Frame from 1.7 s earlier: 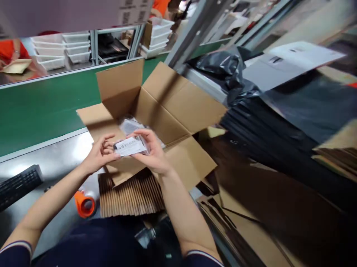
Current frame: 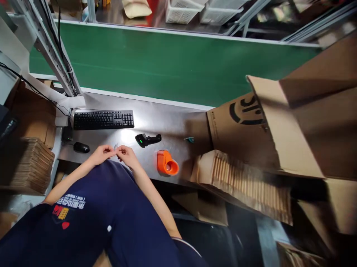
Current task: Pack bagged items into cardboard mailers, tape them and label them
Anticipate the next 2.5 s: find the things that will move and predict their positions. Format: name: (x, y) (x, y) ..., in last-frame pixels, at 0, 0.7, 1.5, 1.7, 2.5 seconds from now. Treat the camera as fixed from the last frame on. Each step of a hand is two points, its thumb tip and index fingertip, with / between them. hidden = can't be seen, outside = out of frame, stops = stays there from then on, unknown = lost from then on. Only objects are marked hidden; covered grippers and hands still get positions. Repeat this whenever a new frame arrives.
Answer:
small bagged item: (114, 154) (112, 148) (106, 150) (107, 148) hidden
white barcode label: (117, 150) (115, 149) (109, 148) (112, 148) (118, 143)
left hand: (117, 153)/(112, 154) (109, 148)/(108, 153) (110, 156)/(111, 144) (108, 154)/(109, 146) (114, 146)/(113, 140)
right hand: (112, 151)/(116, 153) (117, 150)/(116, 151) (110, 151)/(112, 153) (119, 148)/(121, 150) (121, 146)/(125, 146)

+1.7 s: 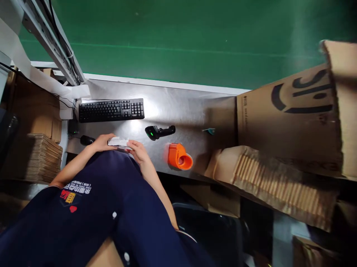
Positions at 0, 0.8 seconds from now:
white barcode label: (120, 142) (126, 138)
left hand: (116, 148)/(116, 140) (121, 141)/(120, 134)

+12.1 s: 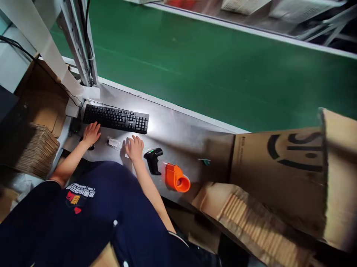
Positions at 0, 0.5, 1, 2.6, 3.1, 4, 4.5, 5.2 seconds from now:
left hand: (98, 133)/(99, 125) (95, 127)/(93, 119) (90, 126)/(87, 114) (119, 153)/(123, 149) (120, 152)/(123, 142) stops
right hand: (128, 146)/(128, 139) (105, 133)/(100, 129) (97, 126)/(94, 123) (126, 144)/(126, 138) (129, 144)/(126, 139) (134, 134)/(137, 130) (137, 128)/(139, 123) (138, 128)/(138, 122)

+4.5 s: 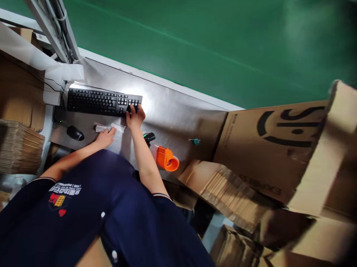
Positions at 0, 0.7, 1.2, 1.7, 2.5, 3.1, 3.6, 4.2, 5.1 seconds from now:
right hand: (128, 112)/(131, 106) (130, 113)/(130, 106) (129, 108)/(130, 103) (135, 111)/(141, 106) (134, 107)/(136, 104) (137, 113)/(139, 109) (131, 112)/(133, 106) (130, 110)/(133, 105) (135, 113)/(140, 110)

